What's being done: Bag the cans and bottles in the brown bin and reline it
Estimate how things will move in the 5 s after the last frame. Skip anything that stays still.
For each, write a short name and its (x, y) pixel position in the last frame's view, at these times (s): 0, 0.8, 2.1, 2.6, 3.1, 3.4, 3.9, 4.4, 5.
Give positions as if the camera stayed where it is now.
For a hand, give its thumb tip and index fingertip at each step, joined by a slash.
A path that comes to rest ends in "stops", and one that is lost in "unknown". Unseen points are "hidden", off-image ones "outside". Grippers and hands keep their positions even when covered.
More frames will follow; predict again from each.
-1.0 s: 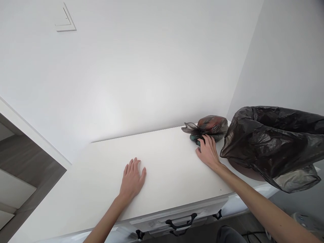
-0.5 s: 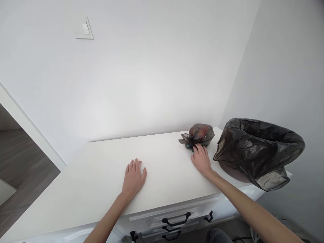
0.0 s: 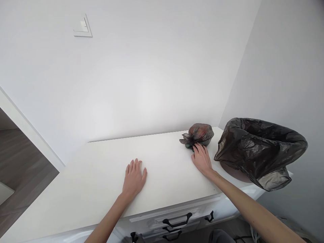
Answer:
black plastic bag: (198, 134) (187, 143) (159, 173) (160, 177) (154, 181) (150, 197) (158, 195) (158, 180) (150, 177)
clear bottle with teal cap: hidden hidden hidden hidden hidden hidden (149, 192) (151, 184) (82, 183)
clear bottle with teal cap: hidden hidden hidden hidden hidden hidden (173, 193) (173, 181) (167, 178)
left hand: (145, 170)/(142, 164) (142, 173)/(141, 166) (133, 181)/(133, 175) (134, 172)/(137, 171) (116, 171)/(122, 171) (98, 198)/(87, 183) (140, 208)/(143, 202) (156, 190)/(155, 187) (65, 172)/(60, 163)
right hand: (195, 153)/(193, 146) (190, 165)/(184, 157) (180, 195)/(175, 192) (185, 190)/(185, 194) (162, 209)/(150, 187) outside/(143, 240) (190, 226)/(172, 204) (174, 192)/(167, 179) (171, 188)/(162, 179)

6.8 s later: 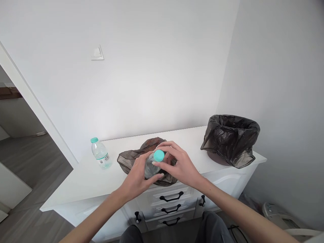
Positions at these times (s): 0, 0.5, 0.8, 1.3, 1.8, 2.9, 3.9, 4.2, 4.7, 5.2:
black plastic bag: (142, 155) (148, 163) (146, 166) (146, 166) (146, 166) (152, 166) (156, 167) (156, 167) (156, 167) (165, 166)
clear bottle with teal cap: (154, 165) (84, 176) (81, 172) (91, 159) (92, 156) stops
orange soda can: hidden hidden (146, 157) (148, 158) (155, 160) (80, 184) (84, 175) stops
orange soda can: hidden hidden hidden hidden hidden hidden hidden (166, 150) (165, 152) (108, 167)
left hand: (159, 173)/(155, 153) (95, 172)/(85, 167) (92, 169)/(79, 167) (102, 160)/(87, 157) (144, 164)/(139, 154) (91, 179)/(78, 183) (89, 179)/(66, 178) (144, 174)/(144, 170) (165, 156)/(159, 149) (114, 166)/(103, 162)
right hand: (157, 161)/(155, 152) (157, 174)/(153, 166) (154, 162)/(147, 154) (156, 159)/(148, 153) (152, 169)/(154, 154) (158, 153)/(156, 147) unknown

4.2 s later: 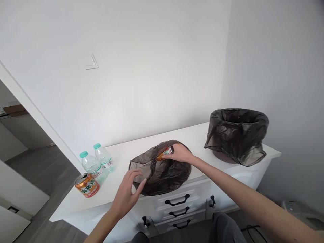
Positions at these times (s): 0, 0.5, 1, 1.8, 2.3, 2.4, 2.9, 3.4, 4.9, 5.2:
black plastic bag: (161, 170) (161, 170) (170, 168) (168, 168) (162, 165) (162, 163) (161, 157) (169, 159) (164, 176) (166, 173)
orange soda can: (166, 153) (163, 157) (110, 175) (109, 170) stops
left hand: (143, 182)/(144, 177) (163, 161)/(158, 154) (114, 174)/(104, 171) (128, 180)/(125, 172) (138, 167)/(132, 161) (147, 163)/(139, 155) (123, 148)/(126, 146) (123, 187)/(126, 192) (153, 161)/(154, 157) (146, 174)/(147, 163)
right hand: (163, 157)/(165, 151) (170, 151)/(164, 155) (162, 155)/(162, 162) (162, 157)/(164, 165) (182, 160)/(179, 155) (182, 163)/(181, 161) (192, 151)/(197, 142) (205, 168)/(208, 160) (181, 175)/(176, 161) (179, 207)/(161, 186)

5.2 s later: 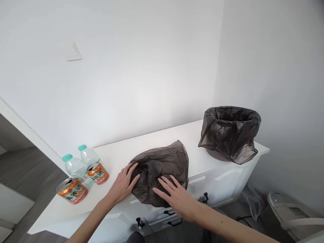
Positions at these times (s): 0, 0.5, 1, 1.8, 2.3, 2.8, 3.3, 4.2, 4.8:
black plastic bag: (160, 173) (153, 180) (152, 167) (151, 169) (147, 179) (157, 179) (159, 172) (163, 170) (163, 170)
left hand: (138, 177)/(139, 165) (124, 200)/(125, 197) (126, 184)/(129, 171) (131, 192)/(129, 174) (107, 214)/(116, 199) (149, 202)/(154, 180) (156, 192)/(157, 172) (158, 180)/(161, 166) (156, 182)/(159, 169)
right hand: (173, 209)/(153, 190) (186, 173)/(177, 175) (144, 183)/(138, 169) (162, 159)/(163, 151) (143, 200)/(143, 174) (158, 159)/(158, 154) (168, 195)/(159, 173) (164, 177)/(161, 165) (163, 176)/(161, 165)

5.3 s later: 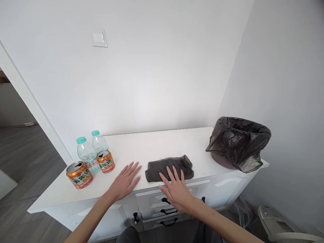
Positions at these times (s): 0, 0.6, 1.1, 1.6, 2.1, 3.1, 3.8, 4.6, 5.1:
black plastic bag: (169, 168) (170, 161) (171, 162) (172, 165) (176, 153) (200, 138) (201, 138) (205, 138) (205, 138)
brown bin with black liner: (239, 144) (239, 144) (239, 144) (239, 144) (239, 144) (239, 144) (239, 144) (215, 146) (161, 146)
right hand: (160, 189)/(159, 174) (162, 173)/(164, 163) (167, 179)/(165, 167) (170, 194)/(166, 179) (170, 167)/(172, 159) (192, 141)/(195, 139) (192, 145)/(197, 140) (214, 135)/(215, 137) (170, 146)/(167, 137)

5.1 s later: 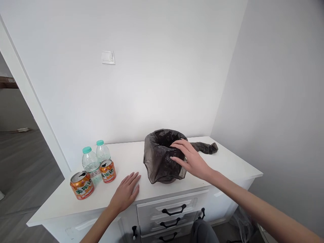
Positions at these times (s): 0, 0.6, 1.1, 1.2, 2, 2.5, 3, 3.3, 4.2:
clear bottle with teal cap: (103, 153) (103, 153) (103, 153) (103, 153) (108, 153) (156, 124) (163, 144) (157, 147) (157, 147)
left hand: (139, 187)/(142, 176) (140, 186)/(145, 173) (140, 187)/(145, 177) (137, 180)/(140, 172) (113, 143)/(111, 140) (158, 116)/(156, 109) (171, 140)/(169, 139) (172, 135)/(169, 138) (100, 151)/(91, 150)
right hand: (174, 157)/(171, 148) (190, 163)/(191, 170) (193, 164)/(197, 172) (193, 165)/(198, 171) (193, 165)/(199, 171) (193, 163)/(199, 170) (194, 161)/(199, 169) (195, 162)/(200, 169) (194, 164)/(199, 171)

